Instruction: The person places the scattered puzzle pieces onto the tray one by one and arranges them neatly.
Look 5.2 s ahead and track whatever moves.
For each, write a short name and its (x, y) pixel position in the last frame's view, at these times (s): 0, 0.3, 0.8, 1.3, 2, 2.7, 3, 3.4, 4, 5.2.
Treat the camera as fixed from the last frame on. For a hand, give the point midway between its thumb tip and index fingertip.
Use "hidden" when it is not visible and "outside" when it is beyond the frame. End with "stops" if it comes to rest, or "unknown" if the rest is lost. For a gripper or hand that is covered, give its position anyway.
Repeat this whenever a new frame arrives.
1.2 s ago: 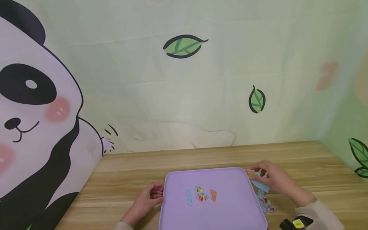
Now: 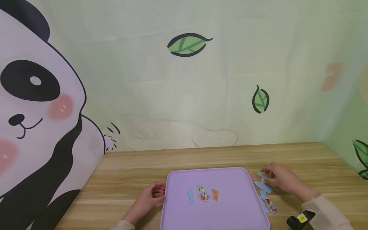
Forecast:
small blue puzzle piece with multicolored print: (262, 177) (262, 177) (262, 177) (262, 176) (264, 177) (266, 174) (263, 173) (256, 176) (245, 182) (226, 190)
right hand: (254, 172) (253, 173) (252, 173) (252, 173) (253, 172) (254, 170) (252, 170) (246, 171) (235, 176) (219, 186)

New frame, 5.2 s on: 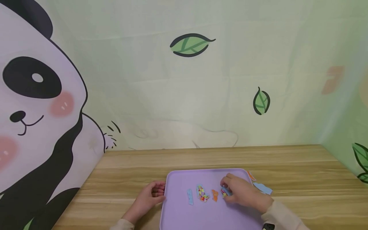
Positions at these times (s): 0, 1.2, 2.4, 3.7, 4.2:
right hand: (219, 186) (218, 184) (237, 173) (251, 180) (253, 182)

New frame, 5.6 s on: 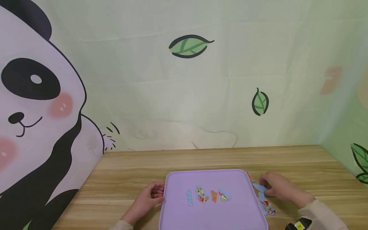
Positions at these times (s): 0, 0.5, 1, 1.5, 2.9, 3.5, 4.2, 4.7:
plain light blue puzzle piece: (260, 188) (260, 188) (261, 184) (257, 183) (237, 189) stops
right hand: (254, 183) (254, 184) (254, 181) (251, 180) (231, 185) stops

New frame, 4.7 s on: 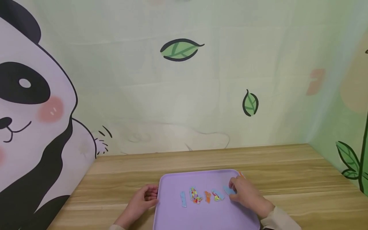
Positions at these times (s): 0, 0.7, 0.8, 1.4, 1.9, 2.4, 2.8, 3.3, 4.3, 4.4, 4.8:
right hand: (225, 187) (225, 180) (226, 179) (232, 171) (234, 170) (235, 171) (235, 171) (234, 171) (234, 171) stops

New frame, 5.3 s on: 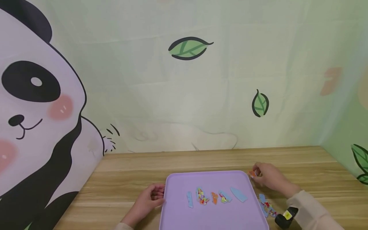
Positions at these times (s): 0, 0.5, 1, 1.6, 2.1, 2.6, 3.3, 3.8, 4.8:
orange puzzle piece: (252, 174) (246, 174) (239, 176) (234, 179) (233, 182) stops
right hand: (245, 171) (239, 171) (233, 173) (228, 175) (228, 177) (228, 177) (232, 174) (239, 173) (252, 184)

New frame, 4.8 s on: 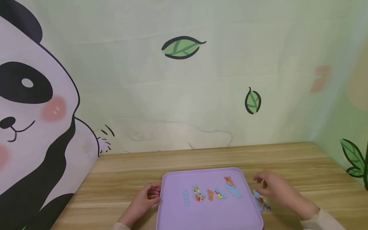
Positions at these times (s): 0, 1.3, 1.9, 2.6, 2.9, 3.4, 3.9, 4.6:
right hand: (247, 181) (251, 198) (250, 197) (250, 193) (250, 194) (251, 193) (251, 192) (250, 188)

